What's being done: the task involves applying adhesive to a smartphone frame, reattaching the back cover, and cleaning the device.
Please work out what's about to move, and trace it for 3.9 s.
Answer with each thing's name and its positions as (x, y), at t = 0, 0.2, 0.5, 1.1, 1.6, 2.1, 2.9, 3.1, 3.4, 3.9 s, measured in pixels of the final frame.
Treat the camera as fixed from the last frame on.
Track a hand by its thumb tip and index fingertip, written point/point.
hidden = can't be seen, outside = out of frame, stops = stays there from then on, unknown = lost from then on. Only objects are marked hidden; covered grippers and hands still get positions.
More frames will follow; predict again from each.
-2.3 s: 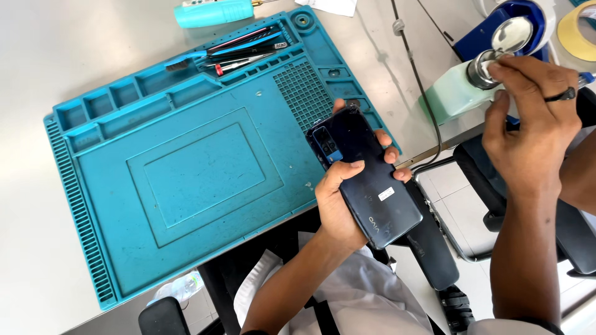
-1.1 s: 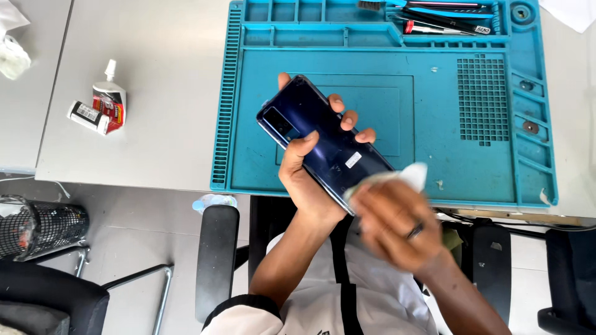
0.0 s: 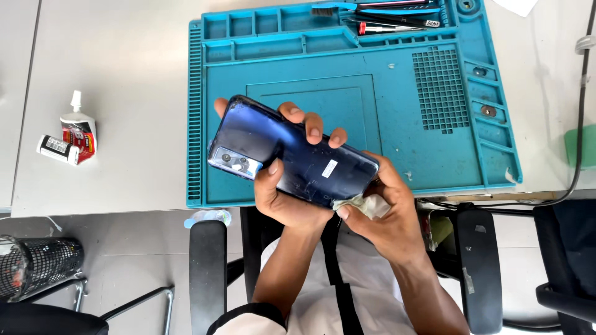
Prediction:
dark blue smartphone: (293, 154) (298, 155) (300, 155) (313, 154) (308, 154) (309, 156) (339, 170) (336, 181) (378, 219) (365, 222)
crumpled white cleaning tissue: (365, 206) (368, 200) (364, 210) (365, 214) (362, 217) (364, 212) (393, 216) (403, 234) (418, 236) (423, 239)
left hand: (282, 159)/(223, 105) (286, 160)/(228, 105) (278, 155)/(283, 94) (301, 154)/(305, 97) (308, 157)/(311, 102) (316, 161)/(318, 107) (338, 169)/(330, 141) (352, 188)/(337, 160) (382, 231)/(373, 195) (368, 230)/(360, 201)
right hand: (340, 203)/(350, 157) (350, 192)/(353, 160) (350, 197)/(362, 157) (359, 203)/(370, 161) (358, 203)/(367, 157) (352, 193)/(363, 145) (380, 199)/(379, 201) (373, 220)/(384, 203) (397, 228)/(402, 210) (405, 237)/(412, 223)

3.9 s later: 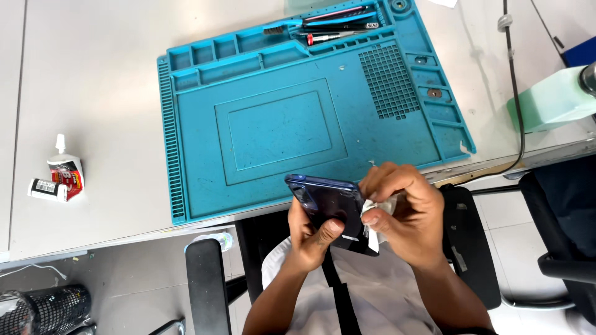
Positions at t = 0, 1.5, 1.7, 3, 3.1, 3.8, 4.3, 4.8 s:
dark blue smartphone: (333, 209) (342, 230) (339, 229) (308, 169) (298, 169) (300, 169) (303, 169) (310, 191)
crumpled white cleaning tissue: (378, 212) (386, 223) (376, 221) (334, 197) (298, 219) (328, 222) (371, 206) (357, 188)
left hand: (337, 216)/(327, 191) (357, 235)/(348, 222) (357, 233)/(350, 221) (240, 181)/(320, 113) (236, 184)/(315, 114) (254, 163)/(299, 113) (307, 173)/(311, 150) (323, 189)/(315, 185)
right hand: (361, 213)/(367, 199) (361, 232)/(372, 224) (353, 235)/(364, 225) (317, 193)/(311, 195) (310, 210)/(305, 211) (312, 217)/(313, 214) (346, 203)/(357, 199) (335, 192)/(355, 192)

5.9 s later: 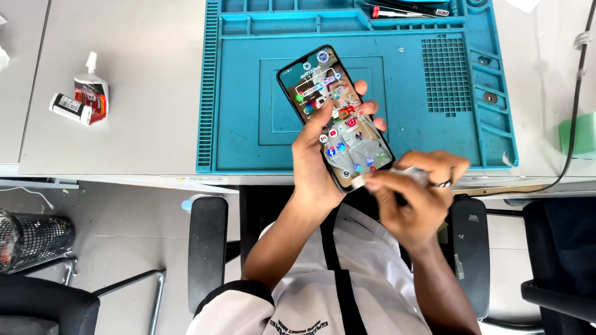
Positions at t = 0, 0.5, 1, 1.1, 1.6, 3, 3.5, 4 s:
dark blue smartphone: (335, 119) (323, 117) (322, 119) (331, 121) (342, 131) (368, 194) (361, 195) (347, 166)
crumpled white cleaning tissue: (396, 176) (366, 205) (363, 193) (365, 190) (353, 180) (434, 171) (412, 201) (395, 218)
left hand: (329, 103)/(364, 87) (249, 129)/(339, 81) (254, 177)/(297, 71) (264, 184)/(303, 80) (286, 191)/(328, 105) (385, 208)/(398, 157) (363, 181)/(358, 137) (348, 161)/(334, 124)
right hand: (367, 179)/(366, 177) (345, 195)/(350, 193) (335, 184)/(347, 185) (333, 182)/(344, 180) (322, 171)/(335, 168) (396, 175)/(398, 176) (383, 198)/(400, 197) (369, 215)/(377, 210)

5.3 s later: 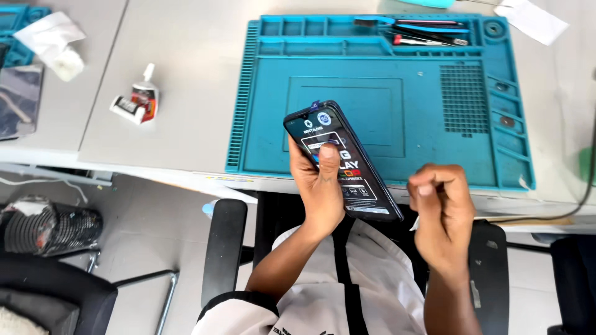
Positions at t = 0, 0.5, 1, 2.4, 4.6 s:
dark blue smartphone: (343, 163) (362, 149) (378, 154) (357, 121) (373, 140)
crumpled white cleaning tissue: hidden hidden hidden (453, 204) (410, 190)
red and white glue tube: (140, 100) (140, 100) (183, 57) (534, 112) hidden
left hand: (328, 143)/(306, 116) (290, 131)/(283, 118) (204, 72)/(201, 47) (370, 147)/(367, 124) (347, 130)/(405, 101)
right hand: (425, 190)/(412, 179) (380, 181)/(373, 182) (399, 191)/(388, 177) (449, 200)/(478, 190) (431, 218)/(416, 206)

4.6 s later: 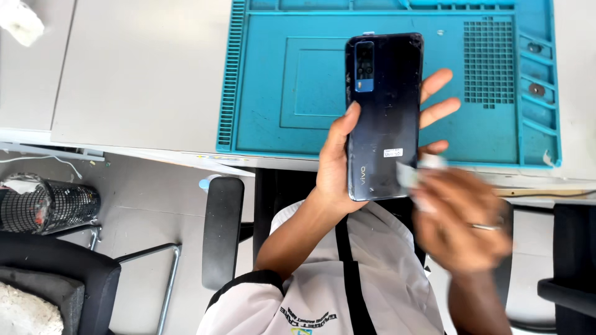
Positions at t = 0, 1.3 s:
dark blue smartphone: (384, 116) (351, 123)
left hand: (354, 106)/(422, 68) (364, 158)/(324, 75)
right hand: (444, 202)/(427, 189) (389, 189)/(386, 189)

